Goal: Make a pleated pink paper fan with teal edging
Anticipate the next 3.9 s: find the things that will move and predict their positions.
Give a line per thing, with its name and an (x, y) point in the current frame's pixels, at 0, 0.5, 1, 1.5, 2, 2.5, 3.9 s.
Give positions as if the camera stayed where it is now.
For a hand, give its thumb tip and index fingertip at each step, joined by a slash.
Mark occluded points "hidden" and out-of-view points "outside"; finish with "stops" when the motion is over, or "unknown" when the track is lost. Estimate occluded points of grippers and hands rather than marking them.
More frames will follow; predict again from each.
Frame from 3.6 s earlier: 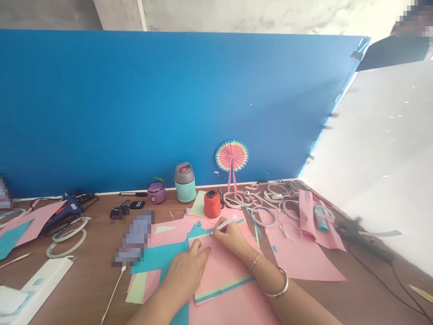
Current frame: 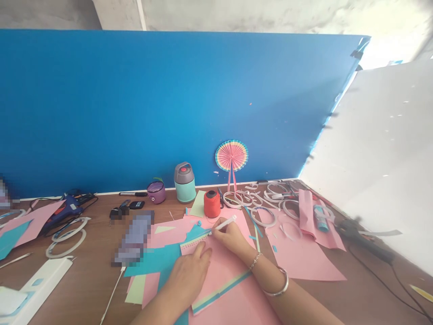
left hand: (202, 261)/(209, 253) (199, 259)/(210, 256) (206, 253)/(210, 256) (206, 252)/(210, 256) (202, 254)/(215, 242) (203, 255)/(216, 244) (198, 256)/(215, 244)

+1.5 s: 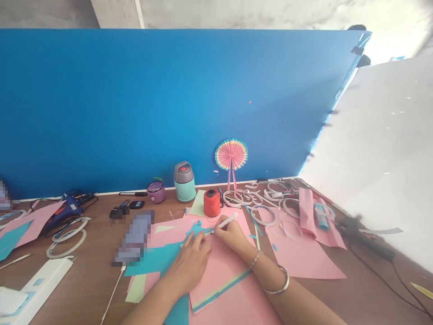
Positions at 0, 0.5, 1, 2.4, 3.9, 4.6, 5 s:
left hand: (205, 251)/(210, 255) (202, 253)/(215, 241) (203, 254)/(216, 243) (198, 256)/(215, 243) stops

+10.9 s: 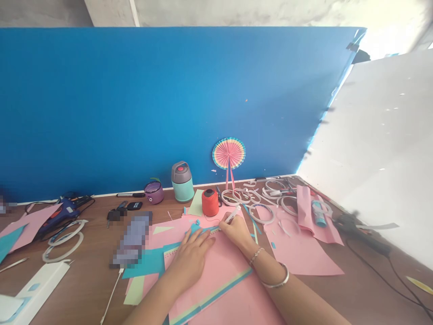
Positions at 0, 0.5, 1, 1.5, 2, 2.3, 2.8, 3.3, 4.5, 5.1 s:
white marker pen: (230, 218) (232, 217) (234, 215) (234, 215) (234, 215) (235, 215) (239, 212) (238, 213) (231, 221) (252, 232)
pink paper sheet with teal edging: (205, 266) (205, 266) (205, 267) (205, 267) (205, 267) (205, 267) (205, 267) (205, 266) (194, 259) (195, 250)
left hand: (197, 254)/(215, 241) (197, 254)/(215, 241) (196, 254)/(215, 241) (196, 255)/(215, 241) (196, 254)/(215, 241) (196, 254)/(215, 241) (196, 254)/(215, 240) (196, 255)/(215, 241) (195, 257)/(215, 247) (217, 271)/(233, 254)
right hand: (224, 224)/(225, 226) (225, 223)/(227, 225) (226, 221)/(229, 223) (227, 222)/(229, 224) (228, 221)/(231, 223) (228, 221)/(231, 223) (231, 217)/(233, 220) (230, 219)/(233, 222) (219, 226)/(220, 231) (236, 233)/(239, 239)

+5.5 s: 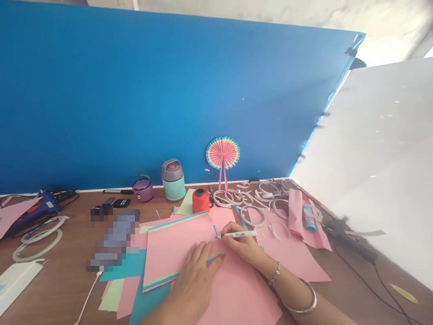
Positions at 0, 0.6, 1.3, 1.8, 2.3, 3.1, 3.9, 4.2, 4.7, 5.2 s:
white marker pen: (238, 235) (237, 233) (237, 233) (237, 234) (236, 234) (236, 235) (233, 236) (236, 233) (234, 235) (230, 238)
right hand: (224, 235)/(225, 239) (229, 239)/(232, 243) (228, 238)/(230, 242) (227, 241)/(229, 244) (225, 239)/(228, 243) (225, 239)/(228, 244) (222, 243)/(225, 246) (223, 236)/(226, 242) (219, 244)/(221, 246) (219, 249)/(220, 251)

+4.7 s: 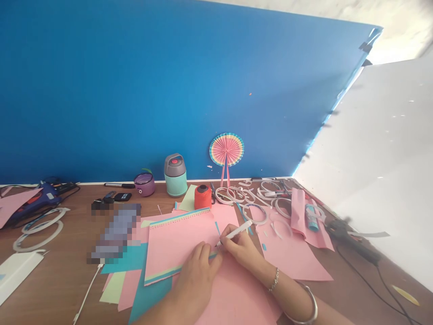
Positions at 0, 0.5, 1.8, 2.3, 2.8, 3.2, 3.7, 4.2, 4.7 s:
pink paper sheet with teal edging: (183, 246) (183, 246) (184, 245) (189, 242) (189, 242) (190, 243) (190, 243) (192, 242) (194, 241)
left hand: (205, 270)/(220, 256) (205, 274)/(218, 259) (206, 273)/(215, 261) (206, 274)/(216, 260) (204, 273)/(216, 266) (205, 274)/(217, 261) stops

